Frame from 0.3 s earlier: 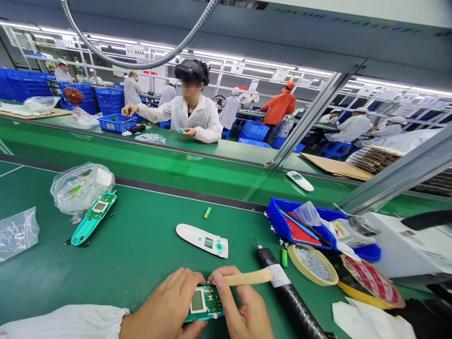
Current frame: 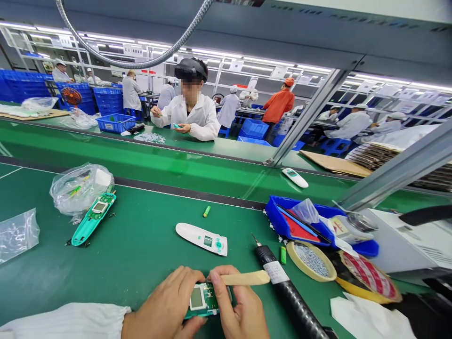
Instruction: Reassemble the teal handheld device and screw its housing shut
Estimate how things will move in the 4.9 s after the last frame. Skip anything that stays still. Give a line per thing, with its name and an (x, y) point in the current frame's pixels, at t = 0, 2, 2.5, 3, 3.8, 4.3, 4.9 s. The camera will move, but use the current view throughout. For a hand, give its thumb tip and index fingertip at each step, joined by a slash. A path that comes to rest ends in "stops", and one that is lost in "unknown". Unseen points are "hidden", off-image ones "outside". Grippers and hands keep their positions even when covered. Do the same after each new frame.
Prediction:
teal handheld device body: (203, 299) (183, 214) (185, 213) (277, 286) outside outside outside
white device front cover: (202, 239) (201, 241) (201, 253) outside outside outside outside
wooden pry stick: (239, 279) outside stops
left hand: (198, 313)/(208, 287) (186, 231)/(180, 214) (192, 233)/(187, 221) outside/(286, 307) outside outside outside

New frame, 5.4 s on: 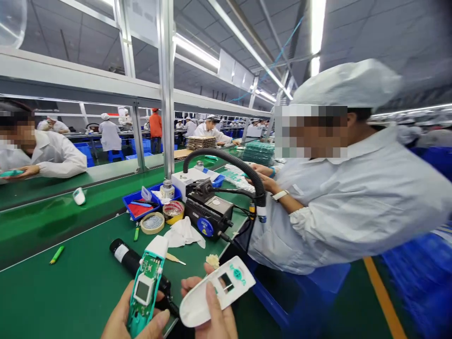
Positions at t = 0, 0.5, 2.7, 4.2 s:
teal handheld device body: (146, 287) (248, 303) (49, 264) (30, 278)
white device front cover: (218, 291) (261, 240) (99, 265) (36, 281)
left hand: (166, 302)/(156, 287) outside/(243, 312) (13, 280)/(61, 260) (21, 299)/(46, 257)
right hand: (212, 280)/(208, 266) (256, 231)/(252, 231) (96, 252)/(92, 252) (67, 212)/(48, 226)

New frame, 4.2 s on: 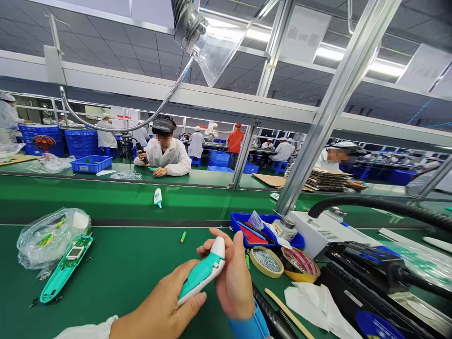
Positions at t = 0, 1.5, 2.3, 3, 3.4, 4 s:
teal handheld device body: (201, 274) (186, 287) (185, 276) (184, 287) (206, 293) (209, 288)
white device front cover: (206, 282) (186, 286) (187, 272) hidden hidden hidden
black electric screwdriver: (267, 312) (267, 312) (267, 312) (259, 316) (419, 308) (312, 250)
left hand: (203, 294)/(205, 259) (197, 273)/(198, 285) (190, 299)/(188, 275) (197, 289)/(195, 282) (222, 295)/(217, 290) (228, 288)/(224, 292)
right hand: (234, 232)/(209, 232) (204, 233)/(194, 238) (199, 239)/(192, 240) (264, 328)/(251, 327) (394, 292)/(385, 269) (295, 232)/(299, 235)

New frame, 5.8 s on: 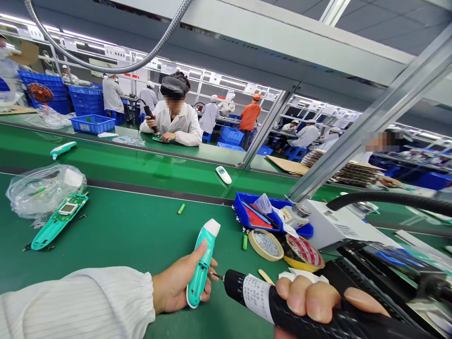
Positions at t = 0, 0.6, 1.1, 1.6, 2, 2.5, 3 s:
black electric screwdriver: hidden (288, 294) (305, 298) (334, 330) outside (351, 252) (393, 277)
left hand: (209, 239)/(215, 262) (206, 236)/(213, 265) (207, 236)/(213, 264) (209, 242)/(212, 268) (221, 267)/(214, 273) (227, 273)/(217, 269) (226, 273)/(217, 269)

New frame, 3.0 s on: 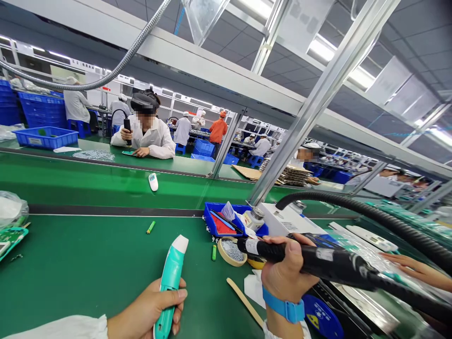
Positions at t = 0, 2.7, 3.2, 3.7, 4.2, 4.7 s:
teal handheld device body: (170, 287) (150, 274) (149, 274) (149, 274) (124, 273) (123, 265)
black electric screwdriver: (305, 260) hidden hidden outside (179, 316) (179, 316)
green battery: (214, 252) (214, 252) (214, 252) (214, 252) (214, 252) (196, 245)
left hand: (190, 287)/(184, 284) (175, 269)/(171, 268) (174, 271)/(171, 269) (174, 265)/(169, 265) (151, 261)/(148, 261) (133, 238)/(150, 245)

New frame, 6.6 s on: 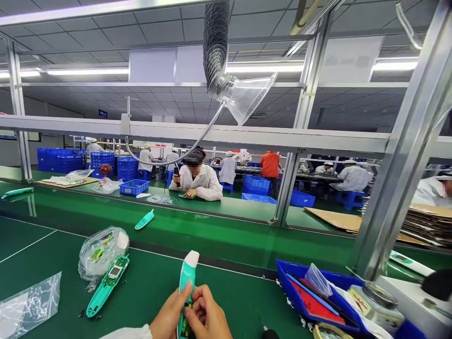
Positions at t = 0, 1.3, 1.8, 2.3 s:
teal handheld device body: (186, 295) (157, 240) stops
left hand: (194, 282)/(198, 295) (199, 252)/(190, 236) (198, 263)/(188, 246) (196, 259)/(189, 246)

